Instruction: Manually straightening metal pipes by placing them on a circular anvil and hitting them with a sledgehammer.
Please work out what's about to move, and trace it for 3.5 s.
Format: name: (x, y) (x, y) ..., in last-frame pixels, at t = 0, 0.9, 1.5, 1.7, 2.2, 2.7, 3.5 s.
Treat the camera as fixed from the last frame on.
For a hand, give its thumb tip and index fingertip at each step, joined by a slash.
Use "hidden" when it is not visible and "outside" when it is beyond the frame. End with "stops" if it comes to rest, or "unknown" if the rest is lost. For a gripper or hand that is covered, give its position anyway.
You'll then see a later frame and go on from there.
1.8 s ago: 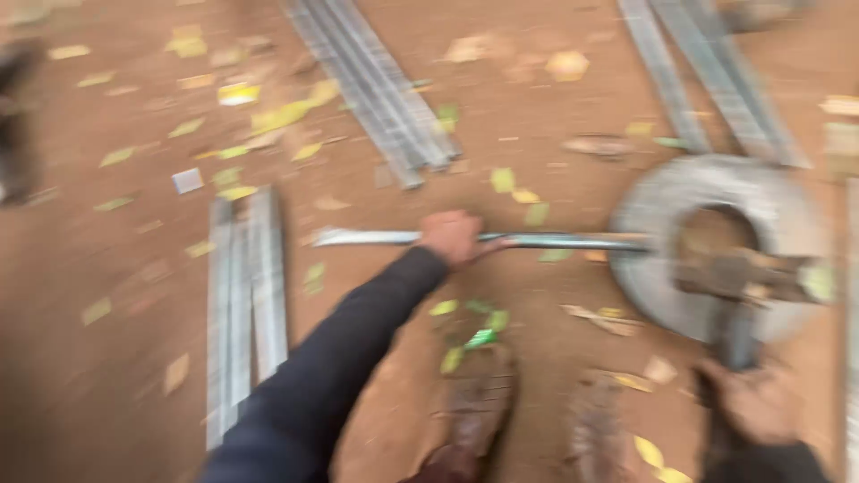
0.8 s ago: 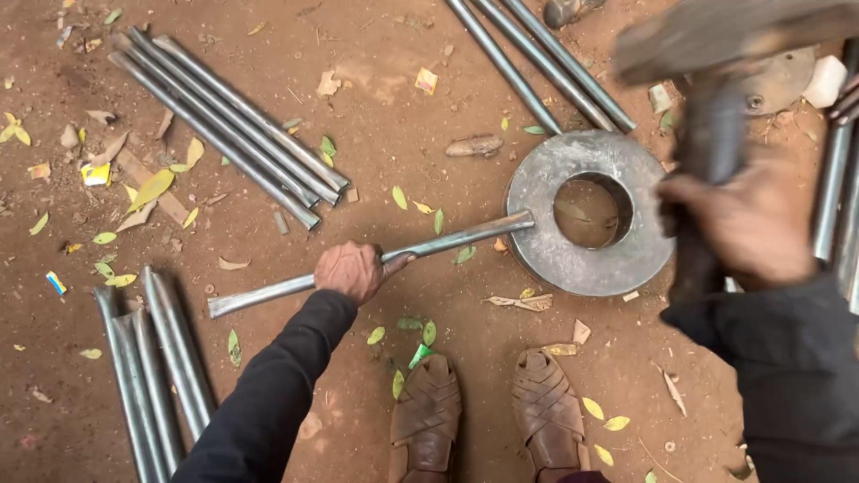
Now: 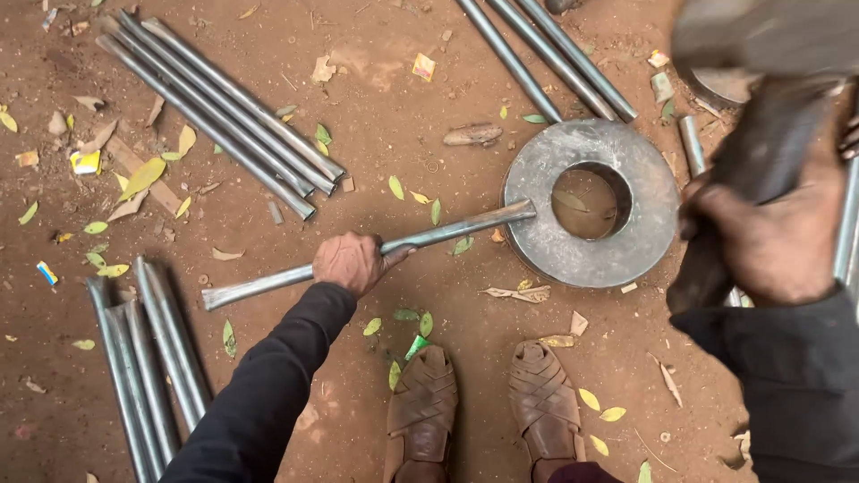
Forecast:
sledgehammer: (768, 127) (613, 280) (615, 270) (608, 267) (610, 237) (611, 241) (619, 244)
steel pipe with flattened ends: (372, 254) (379, 249) (380, 260) (390, 255) (391, 232) (385, 226) (385, 226)
left hand: (409, 253)/(370, 263) (389, 258)/(366, 248) (379, 270)/(364, 257) (387, 266)/(373, 252) (406, 266)/(389, 234) (407, 290)/(395, 281) (401, 312)/(387, 307)
right hand: (675, 195)/(700, 165) (594, 311)/(597, 316) (594, 305)/(596, 311) (590, 301)/(590, 309) (587, 275)/(589, 280) (594, 272)/(594, 278) (596, 281)/(596, 283)

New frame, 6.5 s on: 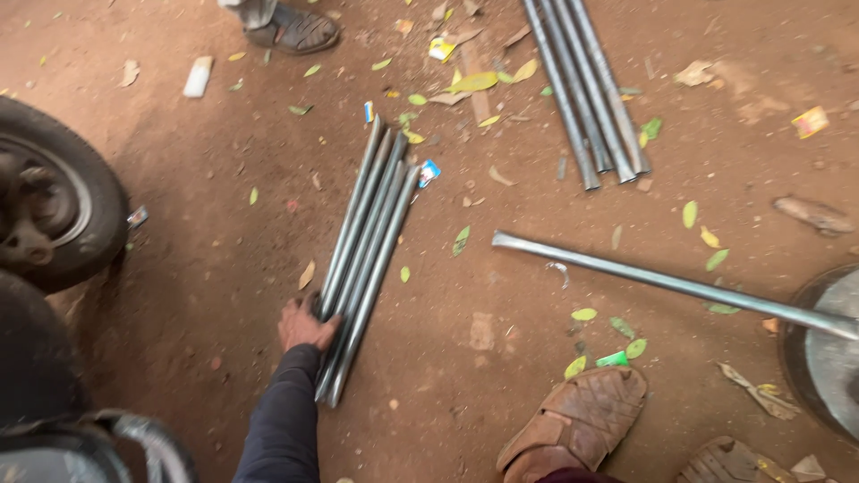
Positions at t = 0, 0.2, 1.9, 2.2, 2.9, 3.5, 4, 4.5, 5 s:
steel pipe with flattened ends: (671, 283) (671, 283) (400, 262) (398, 260) (401, 254) (393, 253) hidden hidden hidden
pair of steel pipes: (346, 241) (346, 229) (513, 222) stops
left hand: (337, 316)/(312, 292) (334, 301)/(312, 286) (397, 278)/(381, 272) (394, 273)/(381, 266) (396, 270)/(383, 263) (383, 285)/(366, 268) (467, 227)/(457, 212) (833, 294)/(843, 273) (851, 458)/(854, 393)

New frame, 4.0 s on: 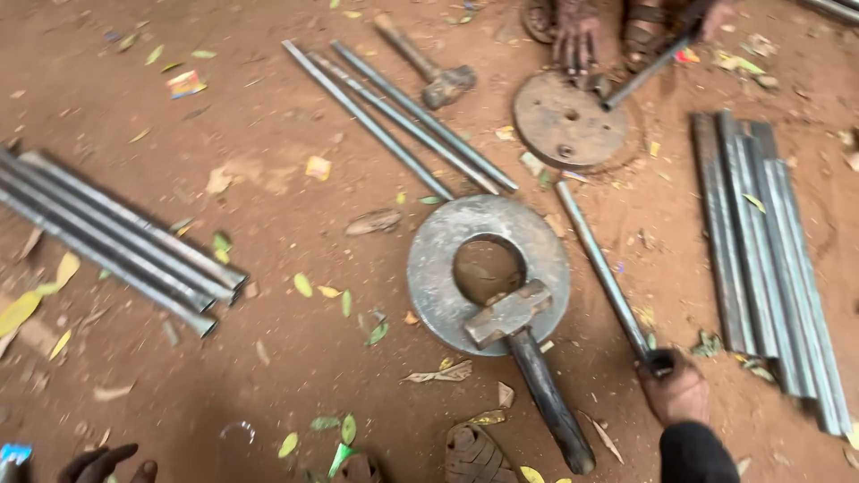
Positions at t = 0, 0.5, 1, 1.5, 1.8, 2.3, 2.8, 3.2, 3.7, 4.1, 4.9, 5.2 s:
sledgehammer: (526, 352) (526, 352) (526, 352) (526, 352) (526, 352) (557, 356) (666, 281) (518, 320) (648, 227) (540, 302) (536, 276) (546, 289)
steel pipe: (611, 288) (684, 317) (487, 383) (363, 403) (347, 406) (342, 401) (341, 390) stops
left hand: (141, 454)/(115, 451) (351, 327)/(349, 303) (461, 403)/(438, 352) (345, 411)/(334, 435) (346, 410)/(333, 419) (353, 392)/(332, 408) (359, 382)/(334, 396) stops
right hand: (633, 364)/(651, 358) (713, 391)/(736, 391) (557, 381)/(551, 349) (624, 362)/(627, 349) (585, 365)/(598, 342) (547, 375)/(551, 370) (637, 317)/(639, 304) (525, 332)/(531, 308) (603, 304)/(608, 287) (535, 336)/(547, 318) (531, 308)/(539, 290) (524, 316)/(532, 304)

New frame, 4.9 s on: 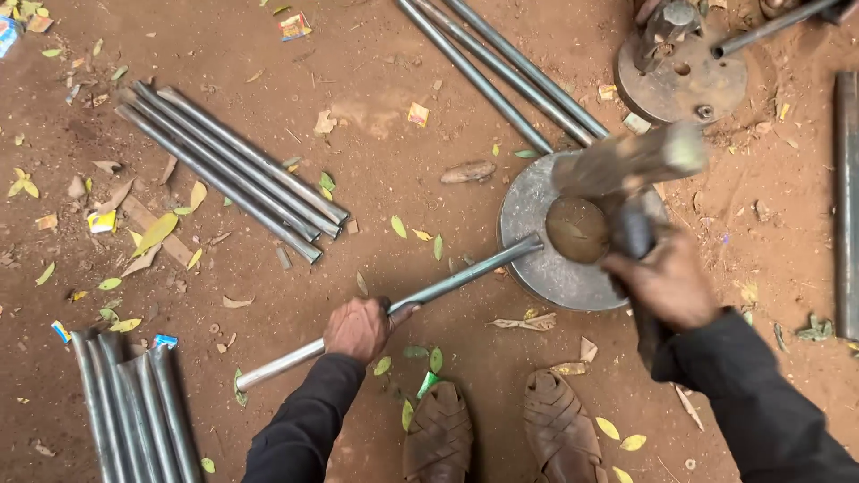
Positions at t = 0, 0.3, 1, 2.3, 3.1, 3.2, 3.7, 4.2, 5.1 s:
sledgehammer: (631, 221) (637, 238) (591, 315) (704, 192) (599, 252) (566, 265) (599, 318) (613, 293) (630, 328)
steel pipe: (392, 313) (394, 314) (381, 321) (383, 319) (380, 318) (370, 318) (374, 326) (343, 312) (455, 329)
left hand: (414, 311)/(386, 316) (416, 310)/(387, 318) (396, 327)/(372, 315) (403, 320)/(375, 320) (394, 321)/(367, 323) (394, 323)/(364, 325) (354, 340)/(340, 333) (318, 319)/(306, 318) (467, 335)/(437, 313)
right hand: (606, 262)/(616, 244) (594, 270)/(604, 260) (582, 352)/(598, 332) (641, 238)/(646, 236) (575, 283)/(583, 272) (560, 299)/(567, 292) (589, 354)/(607, 336) (610, 319)/(617, 302) (507, 326)/(498, 298)

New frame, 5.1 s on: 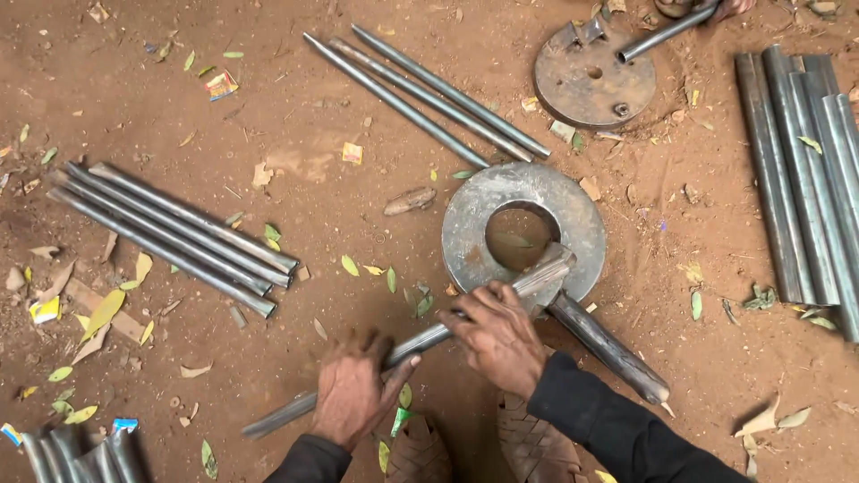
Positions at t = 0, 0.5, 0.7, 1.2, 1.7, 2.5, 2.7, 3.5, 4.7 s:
sledgehammer: (570, 314) (571, 279) (567, 300) (557, 297) (555, 280) (553, 291) (553, 292) (535, 266) (616, 170)
steel pipe: (407, 349) (348, 358) (344, 354) (358, 337) (363, 317) (357, 315) (351, 321) (339, 338) (334, 338)
left hand: (415, 352)/(387, 337) (375, 338)/(349, 356) (375, 337)/(348, 357) (375, 328)/(346, 351) (364, 312)/(342, 344) (362, 309)/(339, 337) (366, 310)/(340, 335) (366, 317)/(337, 342) (365, 320)/(335, 346)
right hand: (459, 335)/(445, 311) (554, 301)/(572, 266) (563, 325)/(587, 291) (565, 331)/(553, 330) (552, 303)/(544, 305) (550, 319)/(542, 318) (551, 323)/(548, 328) (522, 305)/(532, 280) (566, 213)/(572, 210)

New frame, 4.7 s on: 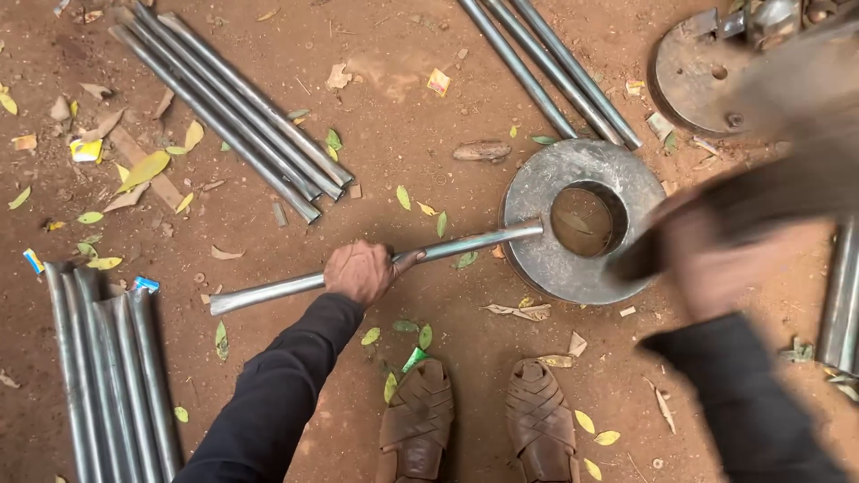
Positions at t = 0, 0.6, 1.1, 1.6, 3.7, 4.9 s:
sledgehammer: (772, 188) (700, 167) (691, 165) (591, 251) (702, 247) (571, 252)
steel pipe: (380, 266) (375, 264) (372, 264) (375, 261) (374, 267) (361, 268)
right hand: (688, 217)/(694, 215) (637, 210)/(651, 202) (640, 219)/(648, 215) (569, 285)/(583, 283) (665, 260)/(668, 261) (565, 276)/(574, 271)

